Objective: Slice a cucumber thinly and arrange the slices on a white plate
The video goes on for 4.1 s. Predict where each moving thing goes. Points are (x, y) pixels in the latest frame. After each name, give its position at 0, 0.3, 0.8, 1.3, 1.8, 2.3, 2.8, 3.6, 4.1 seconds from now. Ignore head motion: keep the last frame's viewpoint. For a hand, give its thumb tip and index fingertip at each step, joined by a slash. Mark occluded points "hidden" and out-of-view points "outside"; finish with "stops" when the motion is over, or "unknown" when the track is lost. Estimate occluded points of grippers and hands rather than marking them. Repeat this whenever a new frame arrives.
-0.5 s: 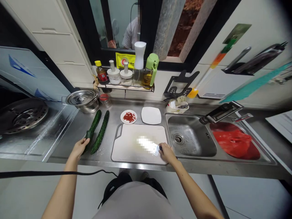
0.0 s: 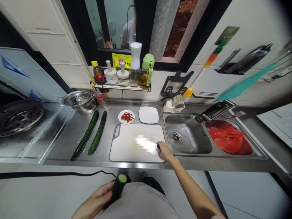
kitchen knife with black handle: (149, 145) (148, 146) (148, 145) (148, 145) (150, 143) (148, 141) (145, 138) (146, 138) (142, 140)
short cut cucumber piece: (117, 189) (128, 141) (100, 148) (123, 141) (133, 139) (133, 139) (135, 138) (135, 141) (136, 140)
left hand: (111, 193)/(118, 183) (129, 142)/(130, 138) (102, 150)/(100, 145) (124, 144)/(123, 138) (133, 141)/(134, 135) (134, 141)/(134, 137) (135, 139)/(137, 135) (135, 141)/(137, 138) (135, 142)/(137, 139)
right hand: (158, 149)/(157, 145) (158, 149)/(157, 145) (158, 149)/(157, 145) (157, 150)/(156, 147) (156, 148)/(155, 147) (153, 146)/(152, 145) (152, 147)/(150, 144) (152, 146)/(150, 144) (147, 147)/(146, 145)

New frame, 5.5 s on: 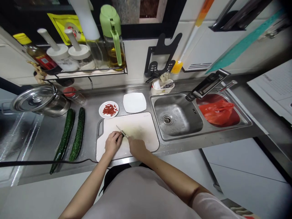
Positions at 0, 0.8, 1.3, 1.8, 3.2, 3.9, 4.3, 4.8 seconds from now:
right hand: (132, 144)/(130, 141) (134, 143)/(130, 139) (133, 142)/(130, 139) (133, 142)/(130, 139) (131, 139)/(130, 137) (131, 139)/(130, 137) (130, 138)/(128, 135) (129, 137)/(127, 134)

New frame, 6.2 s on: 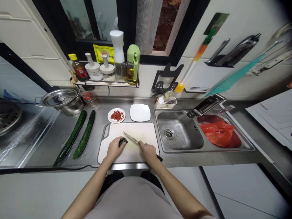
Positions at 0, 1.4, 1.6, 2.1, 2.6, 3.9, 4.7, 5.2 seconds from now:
kitchen knife with black handle: (133, 139) (137, 139) (140, 139) (140, 138) (140, 139) (133, 136) (127, 139) (126, 139)
thin cucumber slice: (134, 139) (126, 129) (116, 127) (114, 126) stops
left hand: (124, 142)/(124, 138) (124, 128)/(125, 128) (114, 126)/(115, 126) (112, 126)/(113, 125) (112, 125)/(113, 124) (122, 141)/(125, 138) (124, 141)/(126, 139) (125, 141)/(126, 140)
right hand: (143, 146)/(140, 143) (145, 145)/(144, 138) (147, 145)/(146, 138) (148, 144)/(148, 137) (148, 145)/(147, 138) (138, 142)/(139, 142) (133, 146)/(134, 146) (134, 148)/(133, 148)

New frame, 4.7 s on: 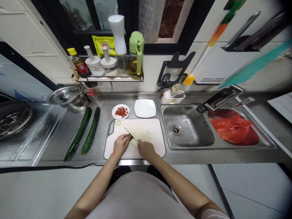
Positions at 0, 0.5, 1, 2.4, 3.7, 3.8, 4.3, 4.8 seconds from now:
kitchen knife with black handle: (132, 136) (132, 136) (131, 136) (131, 134) stops
right hand: (139, 144)/(139, 143) (139, 146)/(138, 145) (139, 145)/(138, 145) (139, 145)/(136, 144) (136, 140)/(135, 140) (136, 140)/(135, 140) (135, 139)/(135, 140) (137, 141)/(136, 141)

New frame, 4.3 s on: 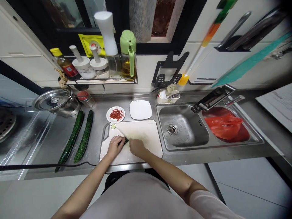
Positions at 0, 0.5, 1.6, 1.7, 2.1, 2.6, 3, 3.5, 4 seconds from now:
kitchen knife with black handle: (124, 135) (125, 137) (126, 136) (125, 136) (126, 138) (127, 140) (125, 137) (132, 140) (137, 141)
left hand: (125, 140)/(126, 141) (125, 141)/(125, 141) (125, 140)/(125, 140) (125, 140)/(125, 140) (124, 141)/(125, 141) (125, 141)/(126, 140) (125, 141)/(126, 140) (123, 140)/(124, 137) (124, 138)/(125, 134)
right hand: (131, 143)/(131, 143) (133, 145)/(132, 145) (133, 145)/(132, 145) (133, 145)/(131, 144) (135, 147)/(133, 146) (136, 150)/(134, 148) (133, 146)/(131, 144) (142, 147)/(140, 146) (145, 146)/(143, 138)

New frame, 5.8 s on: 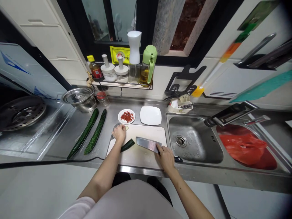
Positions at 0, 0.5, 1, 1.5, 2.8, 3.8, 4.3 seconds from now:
kitchen knife with black handle: (150, 145) (149, 144) (150, 143) (142, 142) (135, 143) (134, 141) (134, 141)
left hand: (124, 127)/(125, 128) (123, 127)/(123, 126) (125, 132)/(126, 131) (130, 144)/(132, 141) stops
right hand: (158, 151)/(157, 144) (157, 151)/(156, 144) (158, 150)/(157, 145) (146, 148)/(146, 150) (142, 153)/(141, 152) stops

